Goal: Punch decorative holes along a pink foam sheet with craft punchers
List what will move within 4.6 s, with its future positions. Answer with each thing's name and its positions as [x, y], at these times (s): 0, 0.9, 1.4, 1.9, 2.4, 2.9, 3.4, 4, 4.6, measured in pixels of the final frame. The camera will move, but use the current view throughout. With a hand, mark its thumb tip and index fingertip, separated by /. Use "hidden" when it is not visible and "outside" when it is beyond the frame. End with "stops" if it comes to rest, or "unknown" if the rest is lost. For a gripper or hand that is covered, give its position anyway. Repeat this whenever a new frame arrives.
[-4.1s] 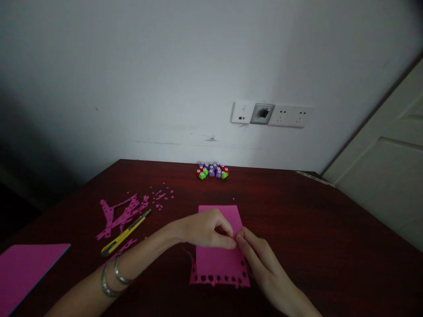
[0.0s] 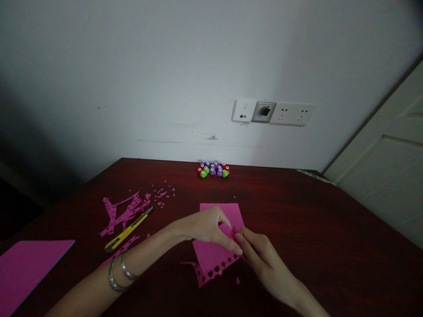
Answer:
small pink foam rectangle: [213, 253] [219, 246] [229, 244] [232, 255] [232, 260] [235, 258] [230, 241] stops
hole-punched pink foam border: [221, 267] [228, 259] [244, 254] [249, 262] [252, 272] [254, 269] [247, 250] [250, 259] [251, 251]
left hand: [240, 256]/[219, 242] [244, 236]/[228, 240] [245, 220]/[235, 234] [249, 240]/[230, 242] [248, 242]/[221, 237] [248, 239]/[227, 243] [240, 223]/[232, 232] [245, 245]/[234, 242] [247, 242]/[239, 240]
right hand: [235, 238]/[239, 257] [247, 224]/[247, 238] [246, 225]/[246, 238] [243, 229]/[240, 242] [241, 231]/[241, 248] [244, 229]/[239, 240] [247, 225]/[246, 242] [242, 235]/[238, 246] [247, 232]/[240, 235]

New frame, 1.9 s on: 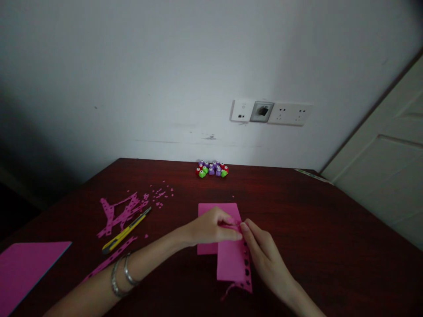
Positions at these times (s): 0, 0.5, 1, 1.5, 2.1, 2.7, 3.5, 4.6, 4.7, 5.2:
small pink foam rectangle: [231, 255] [231, 261] [233, 259] [228, 241] [231, 244] [231, 241] [232, 219] [228, 226] [227, 225] [226, 216]
hole-punched pink foam border: [247, 262] [250, 273] [252, 270] [246, 251] [248, 260] [249, 251] [246, 241] [245, 251] [247, 246] [244, 238]
left hand: [248, 240]/[229, 242] [247, 242]/[219, 238] [246, 240]/[226, 244] [239, 223]/[230, 233] [243, 246]/[233, 243] [246, 243]/[238, 240] [241, 221]/[237, 221] [246, 237]/[241, 233] [246, 235]/[241, 231] [242, 225]/[237, 223]
right hand: [241, 230]/[238, 242] [240, 231]/[239, 248] [243, 229]/[238, 240] [246, 226]/[244, 242] [241, 235]/[236, 247] [245, 233]/[238, 236] [246, 225]/[248, 240] [246, 230]/[244, 242] [250, 226]/[248, 243] [248, 229]/[242, 240]

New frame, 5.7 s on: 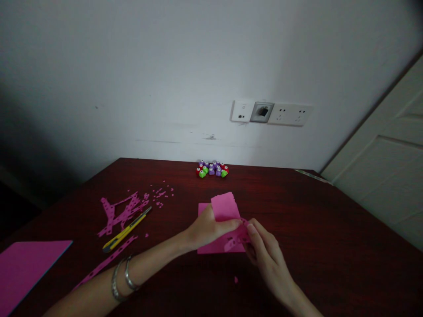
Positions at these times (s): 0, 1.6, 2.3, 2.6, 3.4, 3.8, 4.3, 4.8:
small pink foam rectangle: [227, 214] [238, 221] [233, 226] [226, 211] [228, 224] [230, 225] [229, 223] [222, 222]
hole-punched pink foam border: [239, 237] [160, 217] [117, 217] hidden hidden hidden hidden hidden
left hand: [242, 222]/[236, 223] [250, 220]/[253, 239] [247, 230]/[242, 237] [235, 210]/[234, 217] [225, 209]/[223, 195] [225, 210]/[228, 209] [225, 212]/[228, 209] [217, 211]/[217, 213]
right hand: [246, 228]/[246, 244] [159, 215]/[159, 217] [129, 227]/[116, 204] unknown

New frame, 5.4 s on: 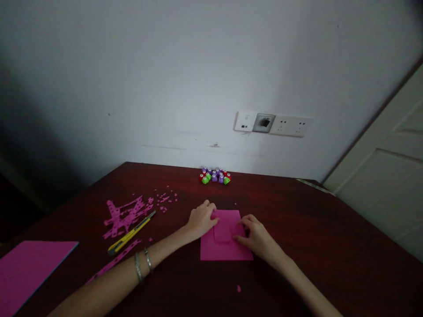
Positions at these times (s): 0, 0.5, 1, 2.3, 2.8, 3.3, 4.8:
left hand: [218, 219]/[216, 214] [193, 220]/[195, 213] [195, 222]/[197, 214] [191, 188]/[196, 188] [194, 190]/[192, 184] [194, 190]/[192, 184] [206, 182]/[202, 180]
right hand: [237, 236]/[235, 225] [251, 233]/[247, 220] [249, 237]/[243, 222] [244, 205]/[241, 197] stops

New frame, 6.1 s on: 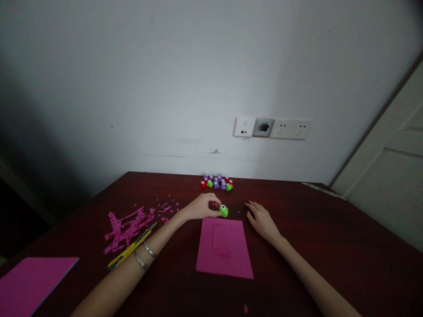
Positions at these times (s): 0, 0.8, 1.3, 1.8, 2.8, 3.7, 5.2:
green craft puncher: [223, 211] [232, 228] [238, 227] [239, 226] [237, 224] [235, 226] [234, 233]
left hand: [221, 215]/[223, 209] [228, 234]/[231, 226] [218, 227]/[220, 224] [220, 230]/[218, 225] [222, 227]/[221, 226] [224, 227]/[223, 226] [224, 229]/[224, 230]
right hand: [249, 211]/[244, 204] [234, 236]/[232, 228] [241, 233]/[240, 227] [241, 230]/[240, 226] [238, 229]/[238, 225] [238, 231]/[237, 224] [237, 238]/[234, 229]

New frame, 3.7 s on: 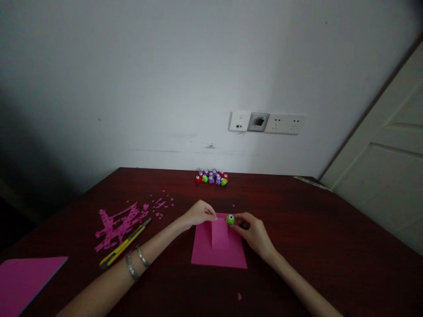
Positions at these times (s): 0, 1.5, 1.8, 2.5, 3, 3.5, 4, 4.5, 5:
left hand: [219, 221]/[218, 220] [219, 223]/[219, 224] [218, 222]/[219, 224] [218, 222]/[221, 223] [216, 216]/[217, 218] [221, 245]/[222, 232] [220, 245]/[226, 232] [220, 245]/[226, 232] [219, 213]/[216, 217]
right hand: [232, 224]/[231, 218] [231, 231]/[228, 222] [231, 231]/[229, 223] [231, 231]/[228, 222] [234, 231]/[232, 224] [234, 231]/[230, 227] [233, 231]/[229, 226] [233, 231]/[227, 225] [232, 220]/[234, 219]

